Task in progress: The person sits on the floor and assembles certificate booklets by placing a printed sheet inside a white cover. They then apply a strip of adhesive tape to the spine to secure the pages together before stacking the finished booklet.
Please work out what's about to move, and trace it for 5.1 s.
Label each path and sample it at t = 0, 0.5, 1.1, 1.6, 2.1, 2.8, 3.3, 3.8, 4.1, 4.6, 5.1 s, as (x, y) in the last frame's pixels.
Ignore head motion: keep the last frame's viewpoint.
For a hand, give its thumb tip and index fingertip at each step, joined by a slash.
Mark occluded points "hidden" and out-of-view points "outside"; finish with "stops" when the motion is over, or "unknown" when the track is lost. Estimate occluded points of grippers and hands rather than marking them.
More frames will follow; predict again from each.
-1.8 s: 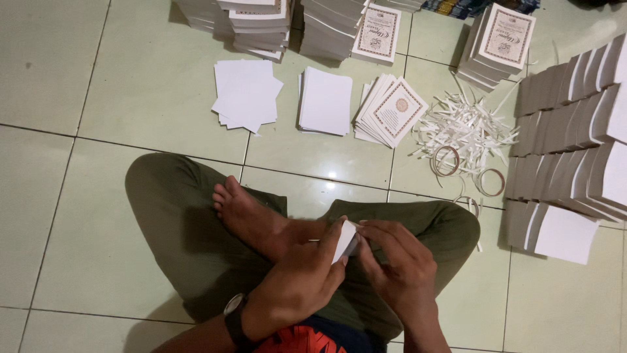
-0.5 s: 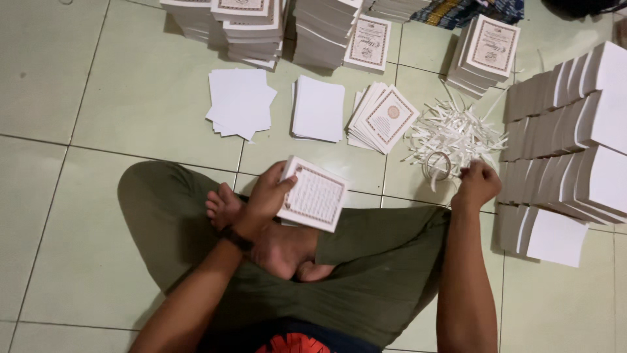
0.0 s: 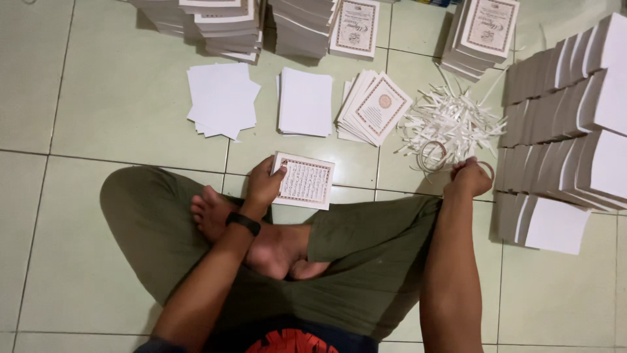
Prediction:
folded white sheet with gold ornamental print inside: (222, 98) (222, 98) (222, 98) (222, 98) (219, 98) (275, 230) (293, 255) (296, 239) (315, 217) (314, 248) (314, 252)
white tape backing strip: (446, 170) (431, 159) hidden hidden hidden hidden hidden hidden hidden hidden hidden
left hand: (289, 167)/(282, 157) (258, 170)/(261, 152) (272, 176)/(262, 158) (282, 180)/(268, 157) (275, 176)/(260, 167) (249, 216)/(253, 195) (282, 229)/(283, 217) (266, 229)/(265, 225) (272, 226)/(265, 211) (262, 225)/(275, 216) (245, 215)/(293, 218)
right hand: (475, 159)/(468, 161) (441, 152)/(438, 150) (373, 129)/(388, 138) (261, 140)/(255, 111) (250, 120)/(242, 115) (305, 188)/(326, 185) (347, 232)/(350, 192) (376, 267)/(370, 220) (357, 233)/(372, 217) (355, 227)/(359, 214) (339, 226)/(348, 219)

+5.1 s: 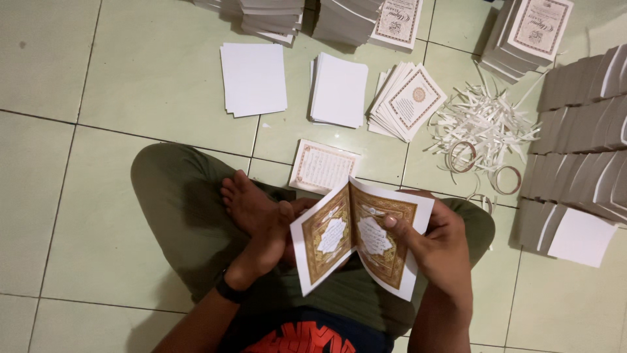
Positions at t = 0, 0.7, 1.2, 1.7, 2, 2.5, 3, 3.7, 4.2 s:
folded white sheet with gold ornamental print inside: (357, 238) (334, 193) (329, 180) (329, 181) (332, 177) (331, 170) (331, 165) stops
left hand: (285, 196)/(328, 203) (319, 171)/(311, 160) (318, 157)/(303, 149) (313, 155)/(308, 159) (307, 156)/(305, 152) (300, 150)/(297, 143) (300, 150)/(297, 141) stops
right hand: (385, 214)/(394, 208) (354, 175)/(376, 168) (342, 166)/(354, 160) (358, 169)/(358, 167) (358, 167)/(361, 166) (358, 168)/(364, 160) (359, 166)/(365, 157) stops

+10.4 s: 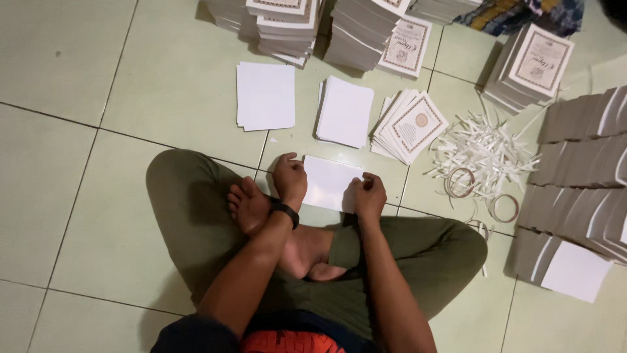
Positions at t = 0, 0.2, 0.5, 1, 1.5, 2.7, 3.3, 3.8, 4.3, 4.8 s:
thick booklet with brown-bordered pages: hidden hidden hidden hidden (330, 184) (342, 206) (339, 187) (337, 192) stops
left hand: (297, 164)/(296, 156) (316, 154)/(305, 156) (320, 156)/(304, 155) (313, 153)/(306, 154) (307, 162)/(305, 161) (342, 202)/(351, 167) (322, 166)/(317, 162) (322, 170)/(322, 160) stops
right hand: (358, 180)/(365, 176) (344, 168)/(364, 171) (330, 159)/(362, 169) (354, 162)/(362, 169) (354, 184)/(360, 178) (354, 187)/(378, 164) (360, 183)/(366, 179) (322, 162)/(323, 159) (324, 158)/(330, 160) (325, 162)/(327, 154)

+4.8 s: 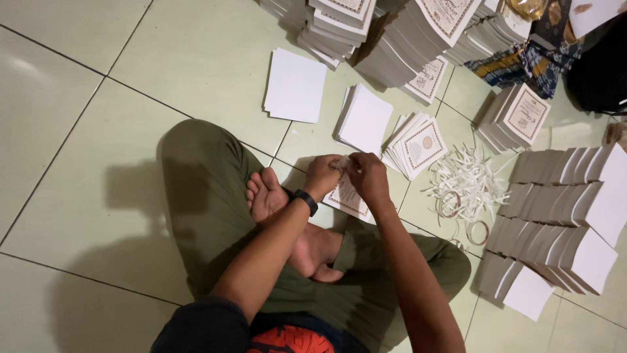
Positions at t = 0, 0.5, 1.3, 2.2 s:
thick booklet with brown-bordered pages: (350, 196) (352, 190) (354, 190) (366, 193)
printed sheet with brown border and round seal: (423, 146) (423, 146) (423, 146) (441, 150)
white tape backing strip: (345, 164) (388, 172) (444, 171) hidden
left hand: (344, 170)/(346, 161) (342, 169)/(340, 160) (339, 166)/(335, 162) (358, 171)/(361, 156)
right hand: (348, 164)/(351, 158) (410, 171)/(410, 166) (439, 174)/(444, 174) (427, 174)/(431, 181)

